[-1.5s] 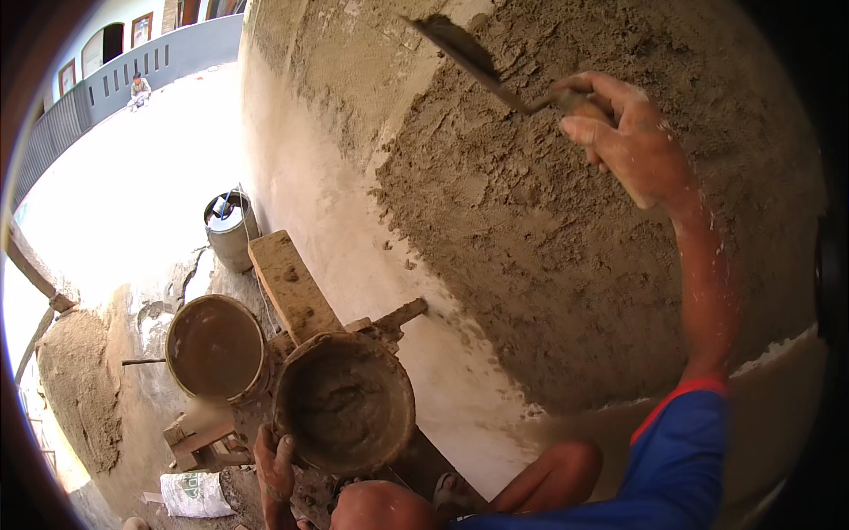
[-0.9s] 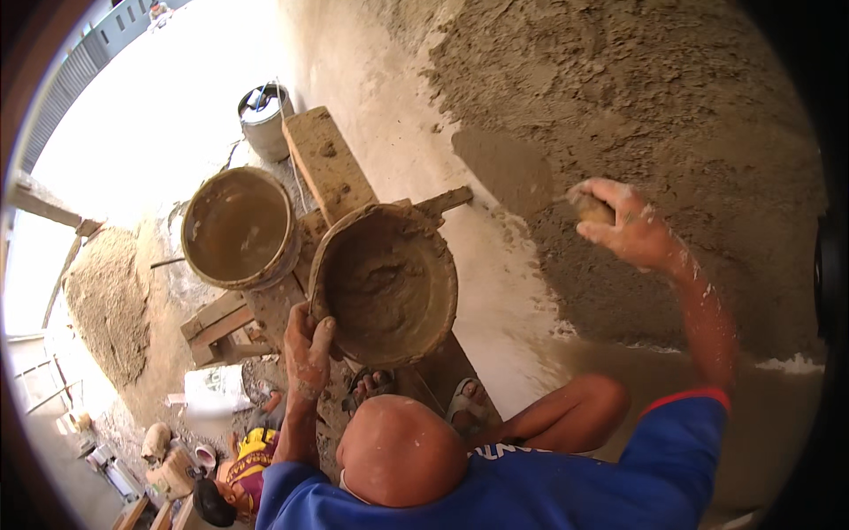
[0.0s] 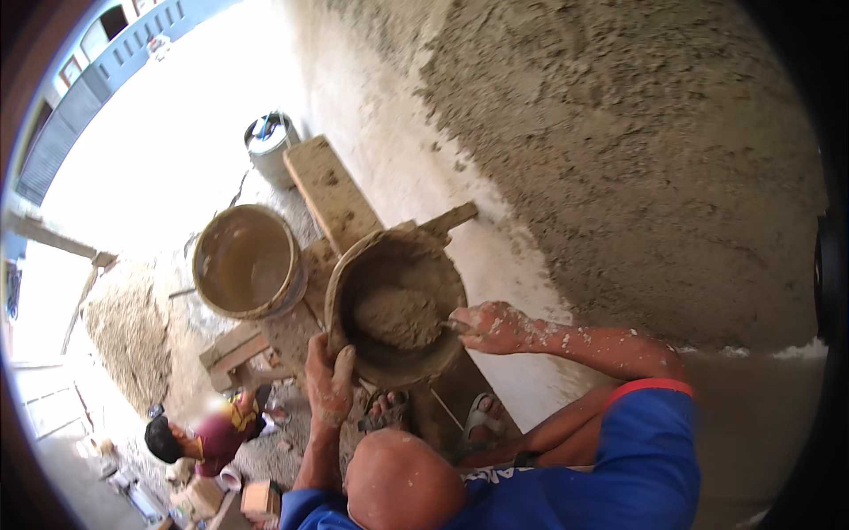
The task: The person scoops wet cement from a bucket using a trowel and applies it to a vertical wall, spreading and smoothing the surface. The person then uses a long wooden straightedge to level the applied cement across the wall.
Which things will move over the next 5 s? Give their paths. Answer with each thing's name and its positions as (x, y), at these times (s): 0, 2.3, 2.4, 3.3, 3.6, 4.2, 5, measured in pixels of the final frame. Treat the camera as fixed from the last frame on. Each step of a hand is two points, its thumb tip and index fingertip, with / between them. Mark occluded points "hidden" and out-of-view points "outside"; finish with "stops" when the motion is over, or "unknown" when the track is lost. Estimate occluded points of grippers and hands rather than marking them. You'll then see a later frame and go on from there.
pointed steel trowel with wooden handle: (409, 319) (644, 63) (613, 60) (453, 245) (422, 314) (426, 287) (683, 41)
cement-crusted mortar bucket with wire handle: (397, 309) (401, 307) (396, 307) (411, 311) (418, 311) (392, 315) (388, 308)
left hand: (348, 352)/(338, 340) (340, 339)/(330, 337) (335, 341)/(326, 338) (361, 344)/(350, 337) (373, 343)/(359, 333) (333, 343)/(327, 340) (331, 340)/(324, 333)
right hand: (466, 339)/(460, 319) (747, 188)/(745, 115) (748, 187)/(738, 105) (511, 271)/(494, 252) (461, 334)/(451, 319) (503, 305)/(496, 273) (718, 99)/(721, 83)

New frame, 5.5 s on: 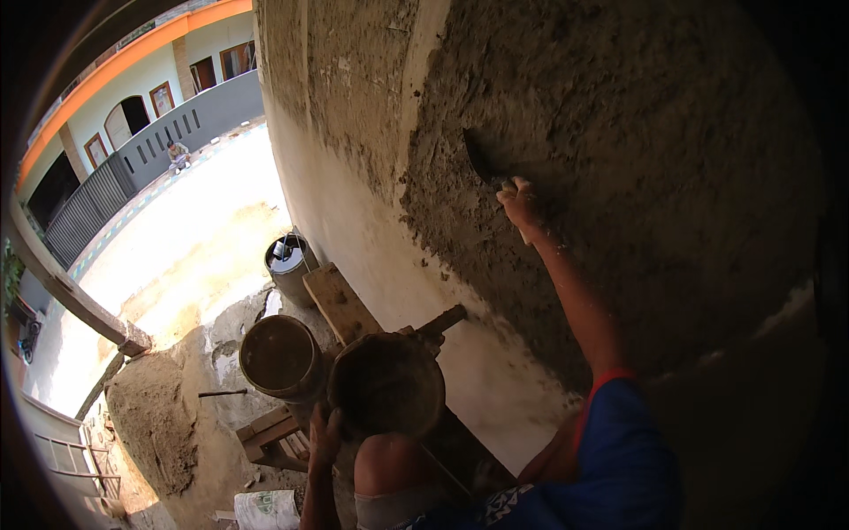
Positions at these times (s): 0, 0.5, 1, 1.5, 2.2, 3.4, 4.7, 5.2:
pointed steel trowel with wooden handle: (480, 163) (566, 132) (411, 22) (516, 175) (412, 403) (532, 52) (533, 72) (394, 9)
left hand: (338, 412)/(333, 407) (337, 412)/(334, 408) (335, 412)/(328, 401) (341, 412)/(336, 409) (368, 405)/(359, 398) (375, 436)/(364, 422) stops
right hand: (497, 195)/(513, 180) (603, 157)/(611, 130) (548, 61)/(525, 34) (554, 207)/(563, 180) (444, 412)/(433, 397) (567, 76)/(579, 63) (571, 88)/(581, 72) (484, 27)/(482, 10)

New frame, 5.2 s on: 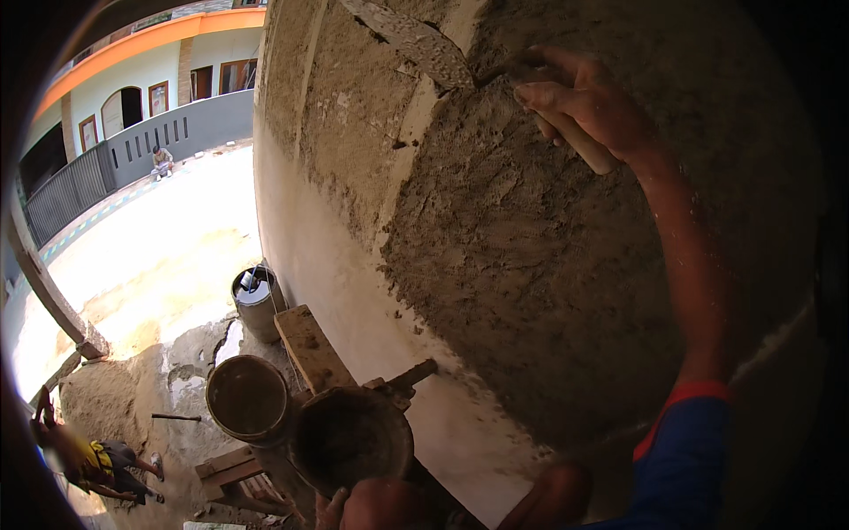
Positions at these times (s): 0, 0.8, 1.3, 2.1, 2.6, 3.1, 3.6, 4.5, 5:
pointed steel trowel with wooden handle: (435, 53) (455, 159) (508, 121) (486, 9) (539, 56) (394, 395) (393, 440) (373, 443) (415, 375)
cement-crusted mortar bucket with wire handle: (350, 444) (358, 445) (354, 444) (356, 444) (358, 447) (368, 444) (381, 445) (361, 438) (348, 443)
left hand: (343, 490)/(338, 476) (348, 499)/(344, 488) (347, 491)/(341, 478) (346, 486)/(340, 473) (344, 498)/(340, 487) (355, 482)/(346, 469) (356, 475)/(347, 446) (329, 463)/(330, 448) (327, 484)/(316, 473)
right hand: (522, 91)/(517, 71) (486, 170)/(499, 147) (535, 130)/(547, 117) (494, 11)/(474, 5) (555, 99)/(557, 97) (448, 405)/(430, 390) (438, 444)/(422, 434) (420, 456)/(417, 443) (481, 400)/(472, 366)

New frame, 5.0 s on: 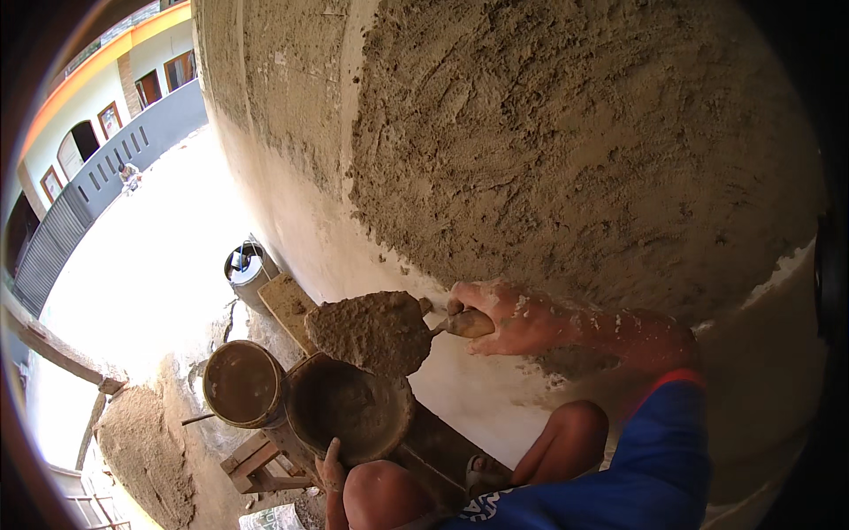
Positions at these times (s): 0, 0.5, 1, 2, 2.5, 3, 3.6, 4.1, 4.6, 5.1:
pointed steel trowel with wooden handle: (385, 331) (637, 43) (470, 324) (412, 352) (464, 236) outside (669, 163) (725, 284) (660, 84) hidden
cement-crusted mortar bucket with wire handle: (349, 405) (367, 396) (358, 382) (403, 354) (389, 364) (392, 356) (732, 62) hidden outside (158, 33)
left hand: (336, 453)/(325, 443) (349, 436)/(345, 424) (338, 428)/(335, 417) (369, 386)/(364, 366) (353, 381)/(340, 348) (327, 474)/(306, 407) unknown
right hand: (462, 348)/(447, 310) (668, 96)/(674, 84) (524, 330)/(513, 309) (468, 370)/(463, 352) (618, 259)/(589, 209) unknown

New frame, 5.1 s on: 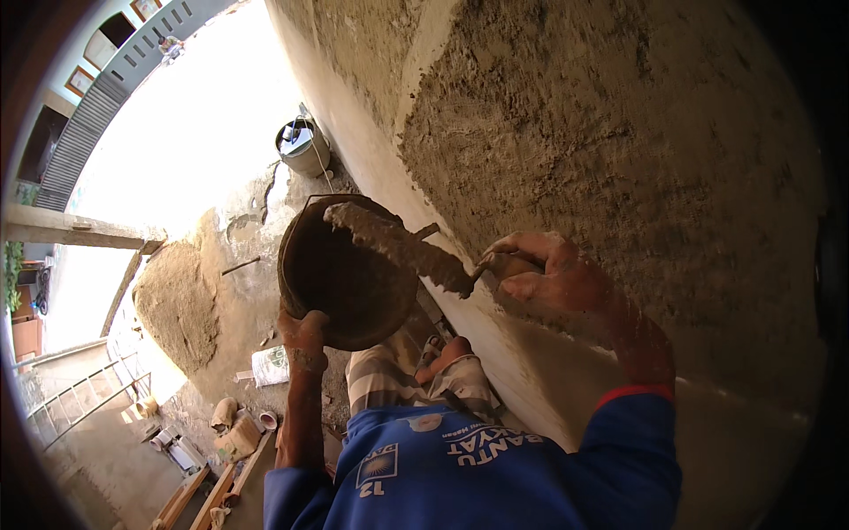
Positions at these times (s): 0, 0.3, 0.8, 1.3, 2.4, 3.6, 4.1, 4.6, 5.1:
pointed steel trowel with wooden handle: (418, 256) (653, 90) (461, 248) hidden (322, 222) (548, 154) (585, 125) (372, 114) (446, 178)
cement-crusted mortar bucket with wire handle: (348, 273) (351, 271) (436, 269) (471, 269) (310, 247) (269, 297) (281, 277) (256, 295) (283, 269)
left hand: (323, 313)/(313, 286) (322, 312)/(312, 288) (389, 306)/(387, 256) (422, 301)/(421, 238) (278, 285)/(266, 249) (238, 350)/(219, 313) (250, 329)/(235, 292) (232, 350)/(214, 315) (248, 316)/(236, 269)
right hand: (513, 278)/(505, 244) (675, 174)/(684, 159) (517, 269)/(509, 243) (535, 311)/(528, 284) (454, 243)/(446, 199) (561, 209)/(579, 195) (619, 214)/(639, 174) (488, 124)/(483, 96) (525, 243)/(529, 202)

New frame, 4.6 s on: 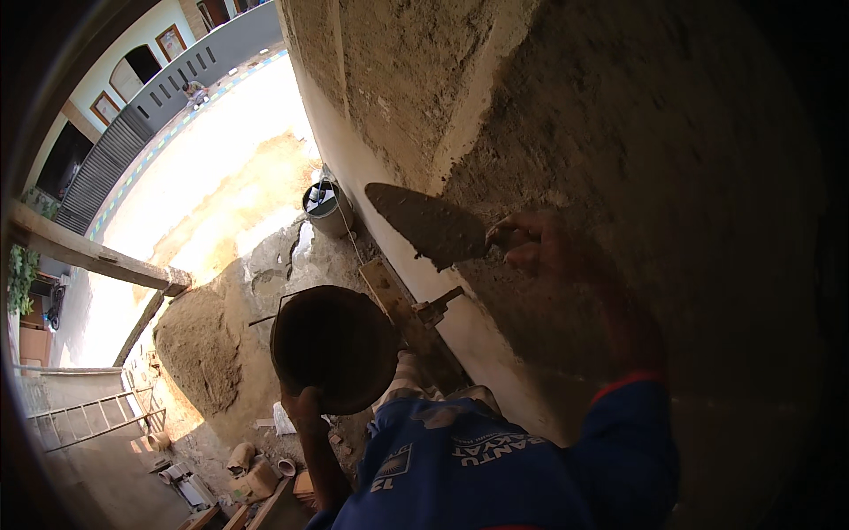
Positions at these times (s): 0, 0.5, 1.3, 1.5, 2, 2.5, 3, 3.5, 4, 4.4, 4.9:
pointed steel trowel with wooden handle: (440, 229) (483, 266) (474, 286) (472, 291) (466, 302) (436, 258) (569, 64) (427, 256) hidden hidden hidden
cement-crusted mortar bucket with wire handle: (334, 350) (365, 330) (487, 295) (490, 299) (468, 295) (403, 280) (351, 305) (376, 303) (444, 277) (480, 279) (482, 282)
left hand: (315, 391)/(295, 364) (339, 364)/(324, 329) (448, 317)/(448, 268) (452, 316)/(452, 276) (423, 320)/(418, 285) (373, 309)/(365, 285) (329, 338)/(316, 311) (343, 339)/(332, 307) (397, 303)/(398, 265) (444, 299)/(443, 257) (444, 303)/(443, 267)
right hand: (514, 239)/(509, 214) (537, 308)/(539, 279) (535, 328)/(534, 313) (515, 334)/(511, 320) (502, 334)/(499, 317) (511, 297)/(513, 264) (609, 107)/(625, 94) (491, 284)/(483, 263) (475, 297)/(466, 275) (545, 296)/(544, 277) (494, 334)/(489, 318)

